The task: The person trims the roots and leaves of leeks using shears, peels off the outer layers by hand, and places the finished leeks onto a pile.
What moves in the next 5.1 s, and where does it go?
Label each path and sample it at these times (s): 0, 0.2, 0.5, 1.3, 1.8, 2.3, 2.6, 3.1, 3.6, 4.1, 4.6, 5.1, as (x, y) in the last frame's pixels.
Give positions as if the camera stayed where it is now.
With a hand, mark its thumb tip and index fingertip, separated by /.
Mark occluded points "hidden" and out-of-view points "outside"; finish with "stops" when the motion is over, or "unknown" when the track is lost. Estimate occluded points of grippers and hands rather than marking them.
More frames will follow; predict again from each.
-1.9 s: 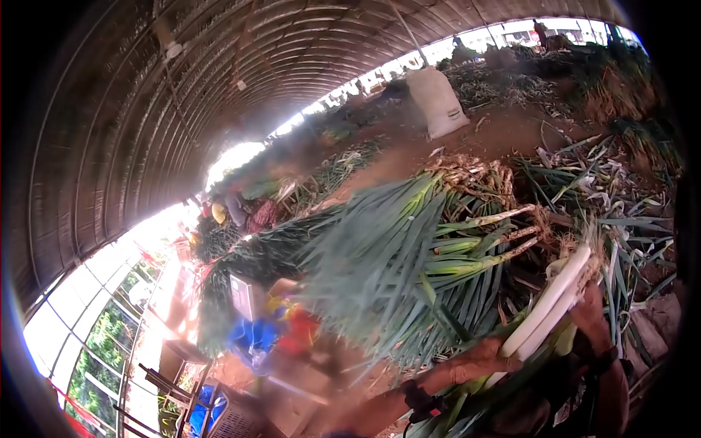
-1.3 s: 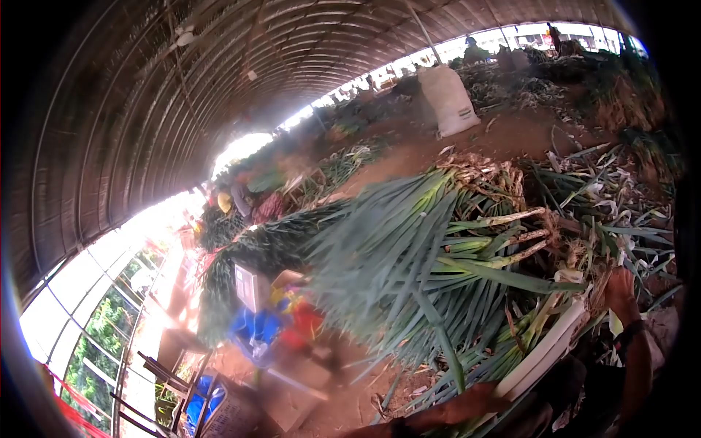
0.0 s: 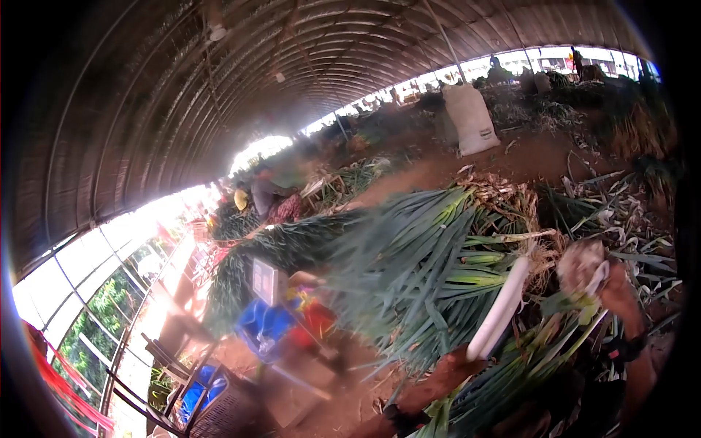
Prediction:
pair of thick white leeks: (490, 328) (505, 334) (512, 341) (492, 349) (510, 333) (517, 348) (503, 318) (515, 302) (515, 300) (509, 302) (501, 300) (493, 302)
metal shears: hidden hidden hidden hidden hidden hidden hidden hidden hidden (595, 347) (554, 365) (539, 371)
peeled leek skin with green leaf: (580, 272) (550, 298) (551, 290) (671, 162) hidden hidden hidden hidden hidden hidden hidden hidden
left hand: (485, 364)/(480, 356) (498, 365)/(490, 357) (503, 371)/(493, 361) (464, 390)/(478, 379) (496, 362)/(495, 362) (499, 371)/(501, 369) (496, 352)/(499, 352) (514, 334)/(510, 328) (512, 331)/(510, 327) (506, 328)/(501, 323) (501, 325)/(495, 320) (492, 326)/(487, 320)
right hand: (591, 277)/(592, 254) (572, 294)/(567, 265) (574, 297)/(570, 273) (669, 181)/(670, 179) (586, 300)/(598, 293) (631, 273)/(631, 282) (614, 323)/(617, 308) (575, 348)/(578, 337) (582, 387)/(595, 365) (587, 377)/(605, 350) (565, 406)/(557, 383) (556, 400)/(534, 384)

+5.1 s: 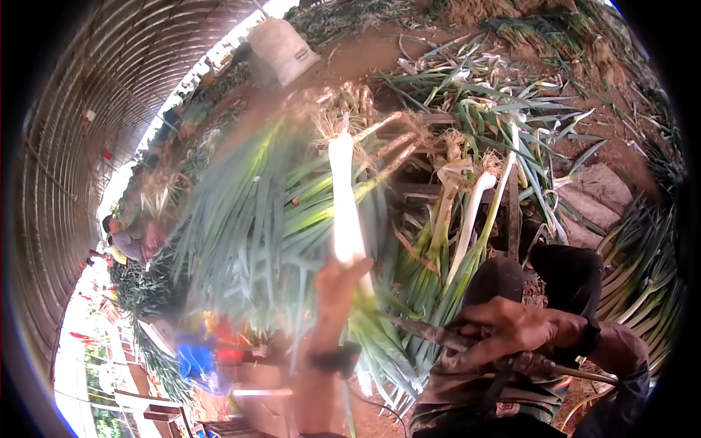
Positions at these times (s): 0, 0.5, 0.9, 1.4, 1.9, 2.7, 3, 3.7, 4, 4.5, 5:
pair of thick white leeks: (348, 235) (343, 237) (318, 237) (248, 295) (251, 297) (452, 240) (529, 219) hidden hidden hidden hidden
metal shears: (440, 336) (435, 364) (432, 376) (438, 374) (432, 372) hidden hidden hidden hidden (474, 333) (474, 333)
left hand: (363, 264)/(354, 258) (359, 262)/(351, 259) (330, 258)/(335, 260) (261, 317)/(292, 324) (262, 324)/(291, 324) (427, 283)/(423, 266) (470, 293)/(468, 254) (409, 208)/(402, 176) (394, 228)/(396, 210) (419, 260)/(415, 262) (451, 255)/(446, 251)
right hand: (489, 373)/(445, 346) (458, 389)/(430, 369) (453, 395)/(439, 371) (478, 389)/(442, 369) (465, 389)/(444, 368) (479, 305)/(458, 283) (517, 247)/(515, 242) unknown

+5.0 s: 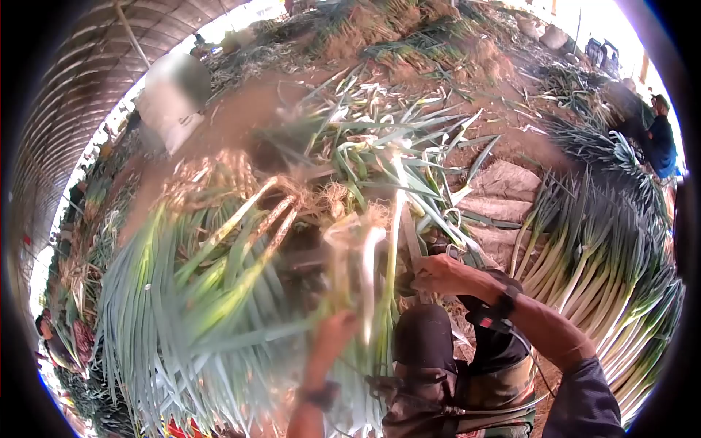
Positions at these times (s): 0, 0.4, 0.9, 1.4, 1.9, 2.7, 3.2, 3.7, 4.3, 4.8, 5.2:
pair of leeks, one curved and one slender: (379, 296) (378, 278) (355, 232) (344, 255) (364, 277) (263, 326) (298, 278) (364, 276) (287, 244) (139, 319) (195, 243)
left hand: (359, 322)/(353, 317) (381, 300)/(360, 305) (353, 264)/(348, 265) (365, 291)/(362, 282) (381, 319)/(358, 298) (297, 355)/(297, 323) (324, 309)/(319, 285) (378, 348)/(362, 316) (328, 325)/(329, 316) (216, 356)/(212, 327) (255, 300)/(250, 294)
right hand: (416, 288)/(416, 277) (395, 271)/(391, 266) (371, 267)/(361, 269) (363, 298)/(360, 281) (368, 180)/(365, 176) (399, 225)/(381, 214) (345, 298)/(300, 291) (363, 243)/(366, 245) (323, 310)/(299, 305) (378, 312)/(371, 312) (371, 287)/(329, 268)

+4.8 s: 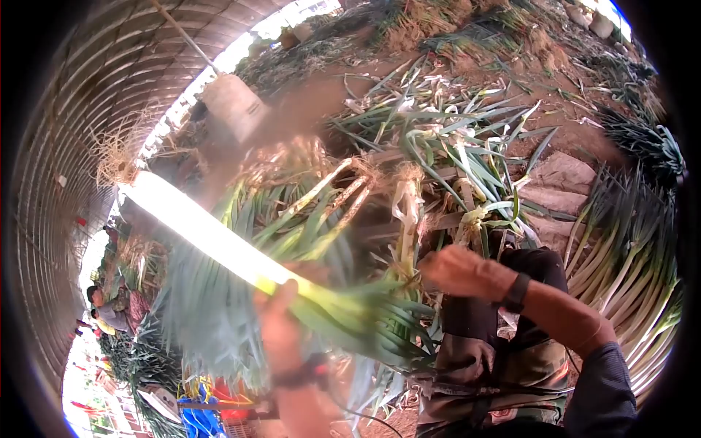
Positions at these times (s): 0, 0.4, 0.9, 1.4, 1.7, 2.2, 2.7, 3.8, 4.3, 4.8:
pair of leeks, one curved and one slender: (230, 251) (287, 195) (519, 141) hidden hidden hidden hidden hidden hidden hidden
thick leek with loose brown skin: (406, 246) (406, 246) (406, 246) (406, 246) (406, 246) (406, 246) (406, 246) (406, 246) (406, 246) (406, 229)
left hand: (294, 285)/(294, 263) (334, 244)/(329, 241) (465, 290)/(450, 234) (399, 279)/(396, 267) (398, 280)/(391, 268) unknown
right hand: (436, 271)/(430, 270) (430, 231)/(398, 209) (505, 177)/(497, 170) unknown

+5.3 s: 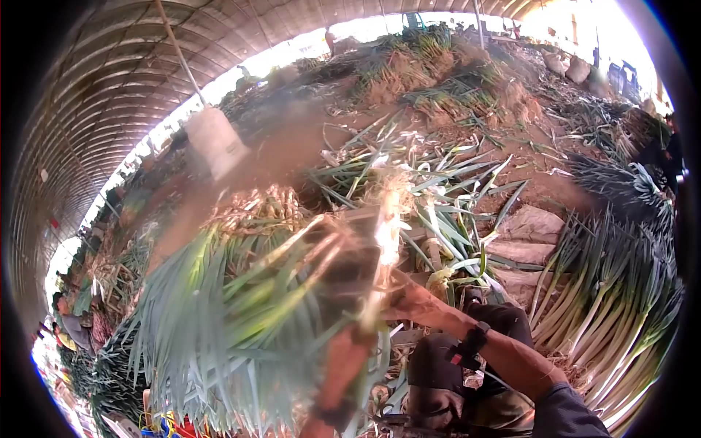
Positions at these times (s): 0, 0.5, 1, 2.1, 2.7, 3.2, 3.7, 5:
thick leek with loose brown skin: (378, 287) (366, 307) (399, 309) (394, 309) (386, 310) (429, 323) (414, 324) (514, 293)
left hand: (371, 338)/(365, 327) (366, 360)/(349, 350) (368, 387)/(354, 372) (349, 392)/(343, 373) (340, 394)/(341, 381) (362, 386)/(349, 371) (354, 385)/(343, 369) (436, 353)/(425, 305)
right hand: (389, 309)/(384, 286) (427, 229)/(418, 227) (469, 143)/(467, 154) (443, 175)/(446, 183) (399, 219)/(405, 223) (427, 245)/(421, 239) (483, 185)/(480, 181) (525, 280)/(522, 273)

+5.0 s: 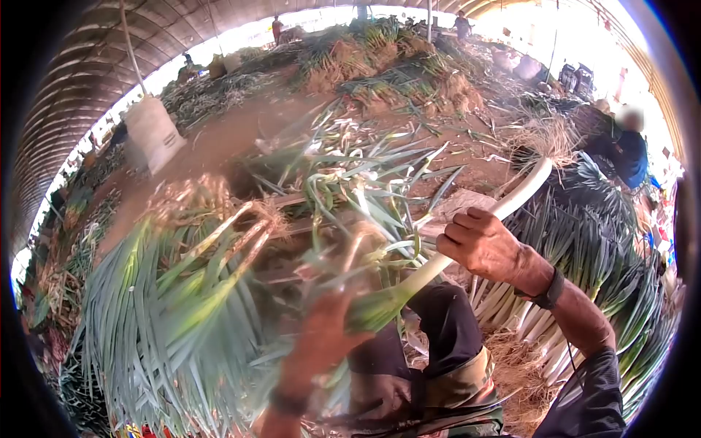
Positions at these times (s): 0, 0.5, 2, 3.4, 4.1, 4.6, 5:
metal shears: (367, 422) (367, 422) (367, 422) (367, 422) (367, 422) (367, 422) (353, 409)
thick leek with loose brown skin: (440, 263) (442, 265) (589, 321) hidden hidden hidden hidden
thin leek with brown stalk: (350, 257) (350, 257) (350, 257) (305, 252) (276, 268) (273, 289) (261, 285)
left hand: (370, 334)/(352, 284) (316, 330)/(299, 302) (312, 337)/(303, 325) (319, 326)/(310, 313) (307, 310)/(299, 303) (300, 324)/(294, 314) (307, 318)/(300, 310)
right hand: (456, 254)/(452, 246) (465, 255)/(466, 246) (592, 311)/(598, 300) (410, 403)/(386, 386) (413, 428)/(391, 416) (396, 427)/(374, 416) (388, 415)/(365, 395)

